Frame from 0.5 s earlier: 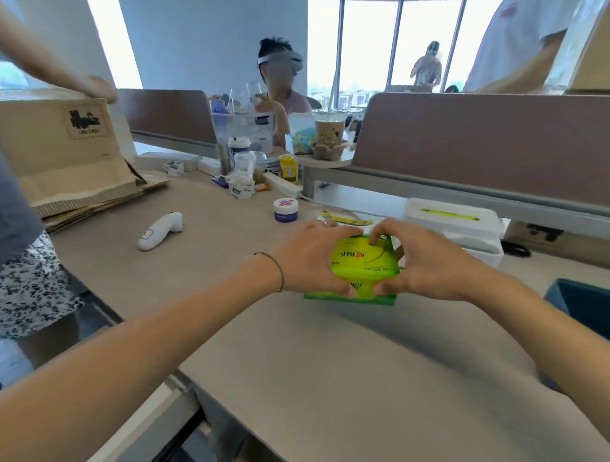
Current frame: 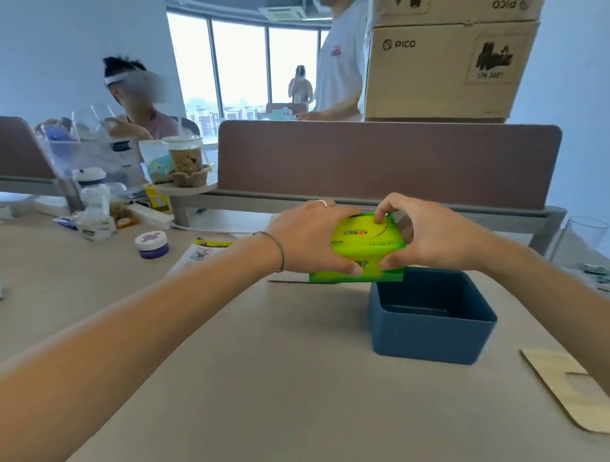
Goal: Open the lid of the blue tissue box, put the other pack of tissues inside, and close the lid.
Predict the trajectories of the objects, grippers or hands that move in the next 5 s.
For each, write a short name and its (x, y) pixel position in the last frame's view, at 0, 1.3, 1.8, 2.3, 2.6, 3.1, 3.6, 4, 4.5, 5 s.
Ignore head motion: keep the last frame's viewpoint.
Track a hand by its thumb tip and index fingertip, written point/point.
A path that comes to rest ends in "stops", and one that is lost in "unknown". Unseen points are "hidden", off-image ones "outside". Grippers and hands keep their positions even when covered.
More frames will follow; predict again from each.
green and yellow tissue pack: (362, 248) (430, 309) (441, 297) (426, 292) stops
wooden slotted tissue box lid: (575, 386) (575, 386) (575, 386) outside (602, 391) (604, 378) (571, 325) (490, 291) (424, 283) (420, 285)
left hand: (363, 268)/(365, 208) (424, 334)/(412, 304) (458, 315)/(444, 279) (598, 404)/(578, 350) outside/(572, 352) outside/(592, 341) (589, 349)/(567, 280) (482, 314)/(475, 256) (410, 308)/(398, 260) (403, 310)/(402, 250)
right hand: (374, 268)/(372, 221) (445, 331)/(441, 311) (468, 306)/(459, 282) outside/(602, 354) outside outside outside (566, 352)/(523, 269) (483, 322)/(448, 250) (478, 319)/(440, 253)

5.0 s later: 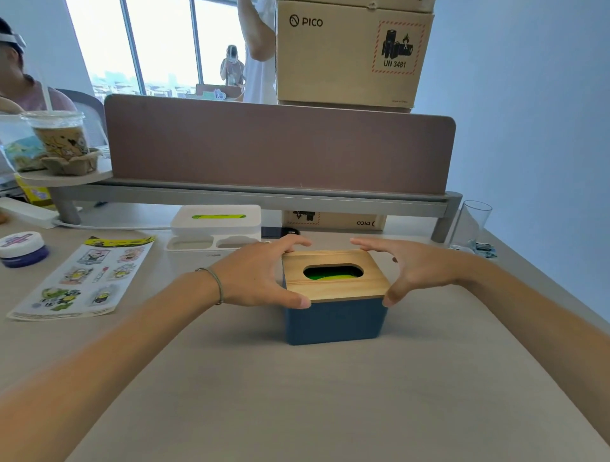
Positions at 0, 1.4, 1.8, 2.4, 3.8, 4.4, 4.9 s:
wooden slotted tissue box lid: (335, 274) (335, 273) (332, 268) (332, 268) (331, 245) (321, 225) (326, 212)
blue tissue box: (335, 314) (335, 314) (331, 305) (331, 305) (332, 280) (322, 253) (323, 240)
left hand: (311, 303)/(313, 240) (313, 300)/(316, 250) (302, 282)/(289, 246) (302, 276)/(290, 250) (306, 246)/(300, 224) (303, 229)/(296, 211) (306, 171)/(313, 150)
right hand: (383, 304)/(351, 241) (378, 302)/(348, 257) (364, 283)/(365, 251) (369, 277)/(373, 252) (360, 247)/(365, 225) (340, 229)/(348, 211) (343, 182)/(342, 157)

